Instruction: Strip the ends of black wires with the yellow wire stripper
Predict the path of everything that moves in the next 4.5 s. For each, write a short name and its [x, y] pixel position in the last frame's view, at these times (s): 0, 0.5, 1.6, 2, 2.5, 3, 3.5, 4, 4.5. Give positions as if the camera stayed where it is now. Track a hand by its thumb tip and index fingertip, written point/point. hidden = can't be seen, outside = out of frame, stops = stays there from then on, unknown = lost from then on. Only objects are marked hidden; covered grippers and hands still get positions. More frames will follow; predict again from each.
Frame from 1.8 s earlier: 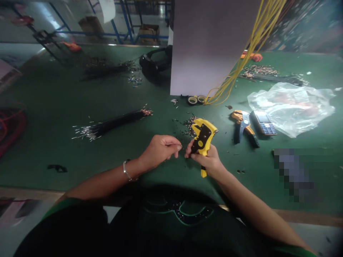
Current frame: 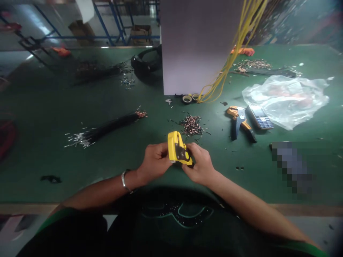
yellow wire stripper: [181, 153] [182, 154] [179, 154] [181, 152] [191, 142] [191, 142] [189, 143] [189, 145] [184, 145]
short black wire: hidden hidden hidden hidden [170, 150] [171, 147] [168, 140] [168, 133] [168, 132]
left hand: [174, 155]/[177, 159] [177, 157]/[176, 164] [181, 159]/[177, 162] [177, 156]/[178, 160] [175, 143]/[180, 143] [179, 146]/[184, 145] [178, 141]/[181, 140] [174, 134]/[179, 134] [174, 135]/[176, 139]
right hand: [186, 162]/[182, 151] [186, 163]/[183, 152] [186, 161]/[185, 158] [186, 161]/[185, 157] [186, 158]/[186, 154] [187, 161]/[187, 157] [184, 162]/[184, 159] stops

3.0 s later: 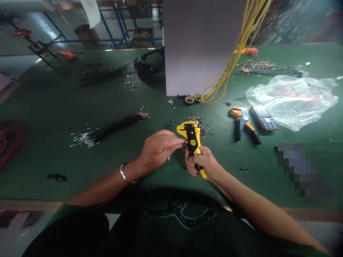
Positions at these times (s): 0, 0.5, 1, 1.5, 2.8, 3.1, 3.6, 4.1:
yellow wire stripper: [193, 142] [192, 143] [191, 146] [187, 146] [186, 146] [189, 144] stops
short black wire: [173, 148] [171, 140] [170, 134] [171, 132] [170, 137] [172, 139] [170, 134] [168, 132]
left hand: [182, 147]/[186, 145] [180, 141]/[184, 140] [177, 135]/[181, 135] [177, 135]/[178, 140] [175, 137]/[174, 143] [175, 138]/[173, 145] [171, 134]/[171, 139] [170, 131]/[171, 137]
right hand: [189, 161]/[190, 158] [187, 163]/[187, 160] [185, 163]/[186, 159] [187, 164]/[185, 161] [185, 164]/[184, 161] [188, 161]/[188, 157] [189, 160]/[187, 152] [187, 163]/[181, 151]

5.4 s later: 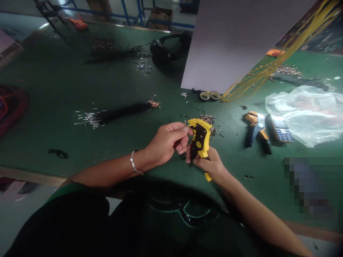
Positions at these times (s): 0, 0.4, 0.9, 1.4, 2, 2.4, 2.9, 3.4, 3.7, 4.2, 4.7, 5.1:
yellow wire stripper: [201, 143] [201, 144] [201, 145] [202, 145] [199, 144] [195, 143] [191, 146] [188, 147] [187, 148] [186, 148] [185, 149] [198, 140]
left hand: [191, 129]/[191, 135] [193, 130]/[193, 137] [193, 131]/[192, 138] [192, 131]/[193, 138] [192, 130]/[194, 137] [192, 130]/[191, 138] [191, 137]/[183, 142] [189, 137]/[182, 142] [190, 137]/[182, 143] [190, 139]/[185, 142] [186, 140]/[185, 141] [190, 129]/[191, 132]
right hand: [193, 161]/[191, 152] [193, 162]/[191, 155] [190, 160]/[192, 156] [189, 158]/[192, 158] [192, 160]/[192, 157] [195, 159]/[195, 157] [194, 160]/[196, 157] [193, 159]/[196, 159] [193, 158]/[196, 160] [193, 158]/[195, 159] [193, 158]/[194, 158] [196, 158]/[196, 155]

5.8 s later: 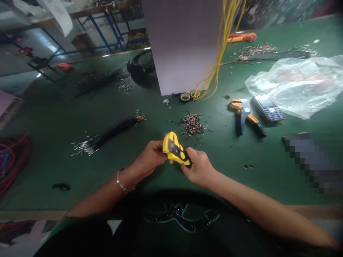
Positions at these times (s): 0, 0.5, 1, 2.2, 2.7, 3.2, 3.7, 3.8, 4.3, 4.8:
yellow wire stripper: [178, 152] [175, 158] [175, 158] [190, 141] [191, 141] [196, 140] [197, 141] [197, 142] [191, 151] [189, 154]
short black wire: hidden hidden hidden [168, 147] [168, 148] [182, 161] [184, 163] [183, 164] [164, 140] [165, 143]
left hand: [170, 158]/[173, 157] [176, 164]/[171, 163] [173, 161]/[172, 162] [170, 148]/[170, 151] [164, 149]/[166, 157] [180, 162]/[178, 170] [183, 164]/[185, 168] [183, 165]/[185, 166] [163, 143]/[165, 144] [164, 145]/[166, 147]
right hand: [186, 163]/[188, 162] [186, 164]/[186, 165] [187, 165]/[186, 165] [191, 161]/[180, 151] [187, 160]/[179, 148] [185, 161]/[184, 152] [187, 163]/[186, 155] [188, 164]/[186, 155] [194, 176]/[183, 166] [194, 182]/[181, 173]

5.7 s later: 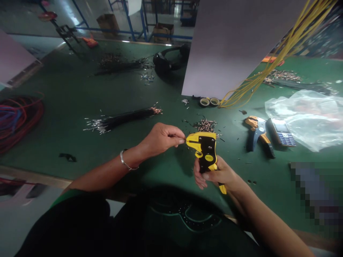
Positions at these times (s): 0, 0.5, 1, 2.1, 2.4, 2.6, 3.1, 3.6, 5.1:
yellow wire stripper: [207, 155] [207, 156] [207, 156] [204, 149] [201, 148] [200, 148] [199, 152] stops
short black wire: [185, 139] [185, 139] [186, 138] [185, 142] [188, 148] [188, 148] [190, 149] [188, 153] hidden
left hand: [183, 141]/[185, 142] [183, 140]/[185, 141] [183, 140]/[184, 141] [184, 142]/[186, 147] [186, 147]/[186, 153] [185, 148]/[185, 154] [187, 150]/[183, 160] [187, 152]/[184, 161] [190, 155]/[182, 163]
right hand: [203, 179]/[199, 173] [202, 180]/[200, 173] [201, 178]/[199, 171] [195, 168]/[191, 155] [194, 167]/[191, 155] [192, 167]/[191, 157] [194, 168]/[194, 163] [196, 167]/[199, 165] [198, 167]/[201, 166]

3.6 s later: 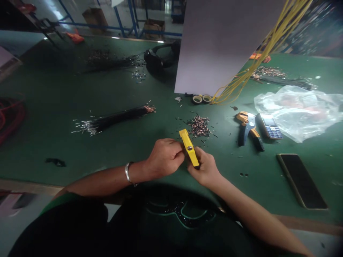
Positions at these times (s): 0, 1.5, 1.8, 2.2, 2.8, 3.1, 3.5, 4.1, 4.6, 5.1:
yellow wire stripper: [190, 149] [190, 151] [190, 152] [190, 153] [191, 154] [199, 141] [190, 146] [184, 151] stops
short black wire: [182, 151] hidden hidden hidden hidden [175, 147] [173, 142] [183, 148] [184, 150] [186, 151]
left hand: [181, 150]/[179, 159] [184, 153]/[177, 161] [182, 153]/[179, 161] [182, 152]/[180, 162] [181, 154]/[180, 163] [181, 148]/[180, 154] [178, 143]/[178, 147] [179, 149]/[179, 157] [181, 153]/[180, 161] [183, 154]/[181, 163]
right hand: [190, 165]/[194, 162] [192, 164]/[195, 164] [192, 164]/[195, 165] [191, 164]/[194, 165] [194, 162]/[198, 163] [197, 158]/[198, 155] [190, 154]/[193, 146] [190, 151]/[183, 148] [191, 151]/[187, 156] [191, 152]/[191, 160]

